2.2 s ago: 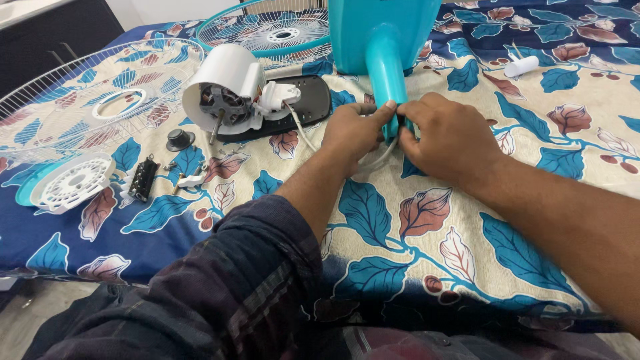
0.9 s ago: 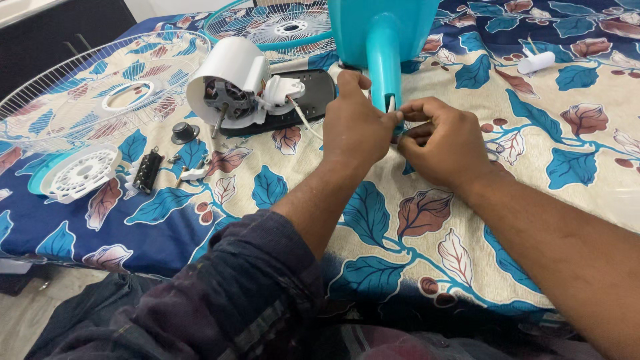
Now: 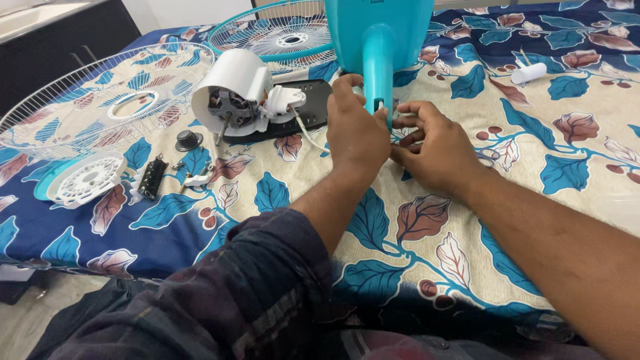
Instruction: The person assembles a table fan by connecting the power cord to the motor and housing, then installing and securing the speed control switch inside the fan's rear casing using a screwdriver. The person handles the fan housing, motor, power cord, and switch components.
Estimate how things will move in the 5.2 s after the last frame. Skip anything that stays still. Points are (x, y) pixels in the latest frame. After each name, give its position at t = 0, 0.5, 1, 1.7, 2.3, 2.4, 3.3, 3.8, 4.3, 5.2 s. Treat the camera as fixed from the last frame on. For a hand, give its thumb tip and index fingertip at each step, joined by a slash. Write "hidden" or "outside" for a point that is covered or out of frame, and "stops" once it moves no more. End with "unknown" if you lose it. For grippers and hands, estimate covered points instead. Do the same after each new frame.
teal fan base with neck: (378, 33) (380, 36) (381, 44) (389, 48) (495, 41) (500, 49) (521, 55) (480, 55) (448, 53) (431, 56)
white fan motor: (238, 94) (238, 94) (238, 94) (238, 94) (238, 94) (238, 94) (238, 94) (238, 94) (238, 94) (226, 86)
white power cord: (310, 138) (307, 137) (293, 125) (359, 151) (355, 141) (358, 139) (345, 104) (321, 103) (292, 101) (292, 101)
left hand: (384, 113)/(357, 78) (376, 121)/(332, 99) (377, 111)/(333, 91) (352, 166)/(346, 160) (348, 153)/(344, 153) (349, 152)/(345, 151) (328, 110)/(332, 108) (324, 100)/(326, 101) (270, 66)/(266, 63) (243, 93)/(209, 73)
right hand: (388, 153)/(404, 110) (386, 158)/(397, 123) (386, 162)/(395, 134) (373, 74)/(381, 94) (428, 75)/(419, 69) (437, 79)/(425, 72) (447, 64)/(435, 68) (400, 63)/(395, 73) (366, 65)/(365, 73) (352, 56)/(355, 67)

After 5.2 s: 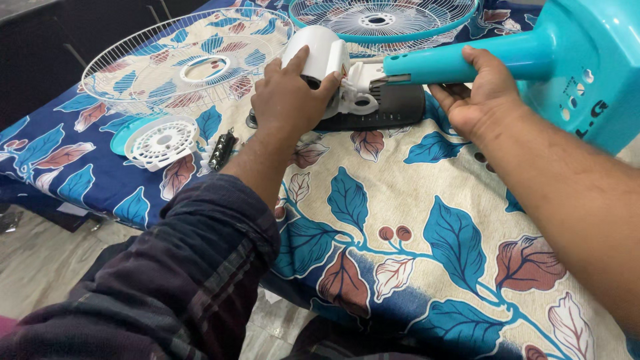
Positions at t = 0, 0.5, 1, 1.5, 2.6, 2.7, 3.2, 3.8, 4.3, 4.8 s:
teal fan base with neck: (565, 60) (563, 54) (552, 47) (534, 44) (566, 54) (566, 54) (580, 47) (566, 78) (538, 108) (509, 121)
white fan motor: (318, 65) (317, 62) (318, 61) (316, 60) (325, 56) (308, 73) stops
white power cord: outside outside outside outside outside outside outside outside outside (544, 150)
yellow screwdriver: (588, 184) (588, 184) (588, 184) (588, 184) (588, 184) (575, 174) (617, 169) outside outside outside
left hand: (337, 77)/(302, 48) (338, 76)/(302, 49) (333, 78)/(300, 48) (338, 75)/(298, 48) (372, 63)/(338, 37) (427, 56)/(397, 38) outside/(563, 36) (594, 135)/(549, 53) (494, 162)/(487, 72) (446, 179)/(448, 102)
right hand: (468, 48)/(462, 61) (466, 47)/(459, 55) (464, 37)/(454, 46) (444, 39)/(441, 45) (614, 105)/outside (559, 171)/(596, 166) (608, 171)/(605, 158) outside outside (555, 174)/(563, 157)

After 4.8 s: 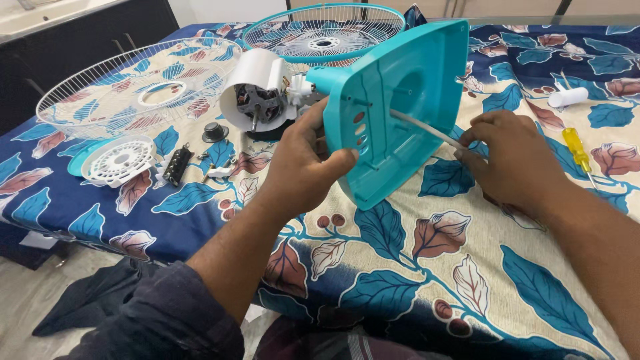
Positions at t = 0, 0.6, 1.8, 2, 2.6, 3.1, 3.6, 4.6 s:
teal fan base with neck: (398, 108) (394, 108) (409, 105) (410, 104) (451, 107) (572, 125) (524, 103) (525, 103)
white fan motor: (259, 92) (259, 92) (261, 90) (260, 88) (269, 85) (409, 50) (415, 28) (415, 59)
white power cord: (430, 130) (391, 141) (413, 147) (413, 147) (413, 147) (413, 147) (413, 147) (497, 134)
left hand: (350, 156)/(348, 97) (356, 166)/(329, 108) (230, 110)/(234, 104) (232, 111)/(229, 111) (234, 87)/(239, 98) (374, 42)/(369, 53) (408, 35)/(407, 36) (423, 161)/(417, 144)
right hand: (453, 152)/(458, 138) (388, 152)/(383, 164) (445, 67)/(438, 67) (450, 54)/(427, 68) (489, 43)/(466, 56) outside outside/(621, 81) (475, 163)/(463, 174)

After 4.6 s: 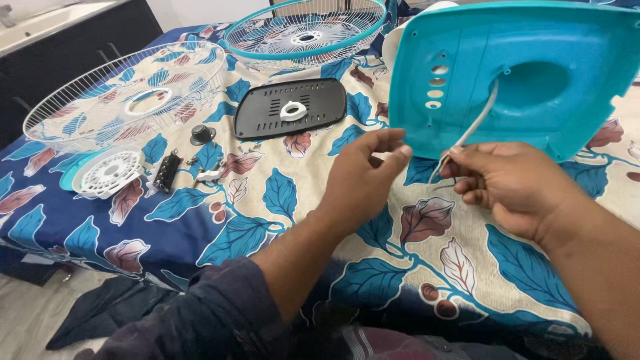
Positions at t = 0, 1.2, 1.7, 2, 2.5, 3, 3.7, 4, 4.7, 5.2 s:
black speed switch with white buttons: (166, 172) (166, 172) (166, 172) (166, 172) (166, 172) (166, 172) (168, 169) (174, 169) (357, 149) (418, 153)
left hand: (405, 153)/(400, 136) (433, 182)/(423, 179) (424, 172)/(423, 165) (429, 179)/(424, 176) (421, 180)/(418, 178) (332, 159)/(327, 136) (169, 178)/(145, 172) (165, 182)/(154, 178) (349, 185)/(345, 168) (422, 160)/(419, 153)
right hand: (458, 150)/(448, 162) (453, 158)/(438, 175) (451, 162)/(434, 168) (447, 163)/(437, 172) (452, 171)/(448, 185) (360, 167)/(377, 159) (290, 193)/(297, 183) (288, 195)/(296, 185) (367, 150)/(357, 155) (441, 157)/(437, 136)

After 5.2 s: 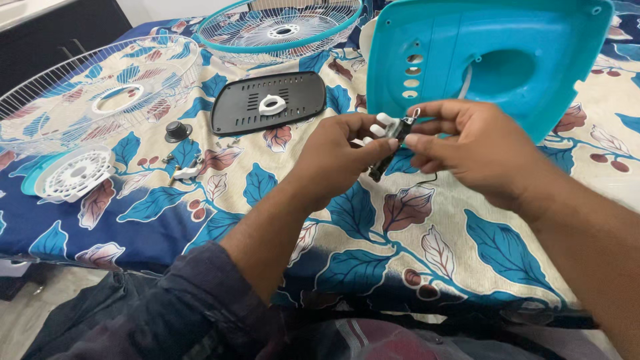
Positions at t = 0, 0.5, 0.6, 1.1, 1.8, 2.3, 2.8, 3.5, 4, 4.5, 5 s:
teal fan base with neck: (482, 68) (482, 68) (482, 68) (482, 68) (482, 68) (482, 68) (489, 58) (489, 58) (486, 62) (487, 56) (491, 58)
black speed switch with white buttons: (392, 140) (380, 139) (381, 138) (383, 139) (412, 93) (412, 76) (414, 74) (413, 76) (418, 83) (416, 75) (415, 90)
left hand: (394, 145)/(392, 138) (374, 133)/(389, 126) (373, 132)/(389, 126) (372, 135)/(378, 118) (373, 132)/(359, 88) (383, 87)/(345, 54) (403, 119)/(377, 88) (404, 123)/(381, 84) (403, 112)/(373, 72) (387, 95)/(372, 73) (403, 114)/(378, 77)
right hand: (413, 141)/(409, 121) (416, 159)/(424, 127) (416, 152)/(429, 125) (395, 180)/(394, 98) (401, 114)/(409, 92) (401, 95)/(424, 78) (404, 95)/(427, 84) (411, 92)/(412, 85) (415, 98)/(401, 90) (409, 106)/(417, 81) (435, 85)/(416, 87)

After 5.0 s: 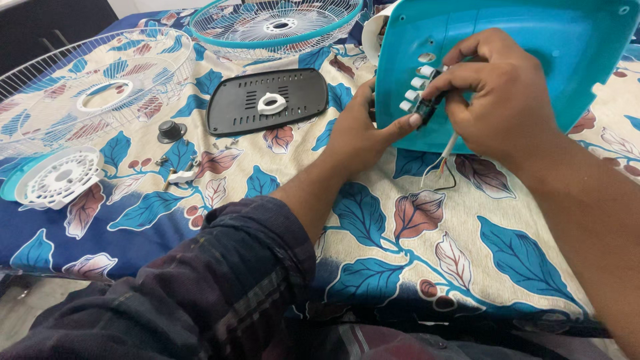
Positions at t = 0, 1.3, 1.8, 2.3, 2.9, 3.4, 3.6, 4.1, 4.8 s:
black speed switch with white buttons: (426, 95) (416, 102) (412, 109) (408, 122) (397, 86) (435, 79) (436, 78) (426, 84) (425, 81)
left hand: (414, 119)/(388, 80) (406, 103)/(392, 100) (416, 125)/(389, 110) (416, 138)/(403, 120) (406, 105)/(390, 89) (384, 106)/(382, 80) (396, 119)/(359, 72) (416, 127)/(380, 86) (413, 126)/(384, 97)
right hand: (450, 90)/(431, 93) (415, 98)/(422, 77) (433, 86)/(431, 90) (439, 110)/(442, 92) (420, 93)/(410, 100) (436, 95)/(437, 84) (443, 91)/(444, 81) (429, 98)/(433, 92) (427, 94)/(432, 91)

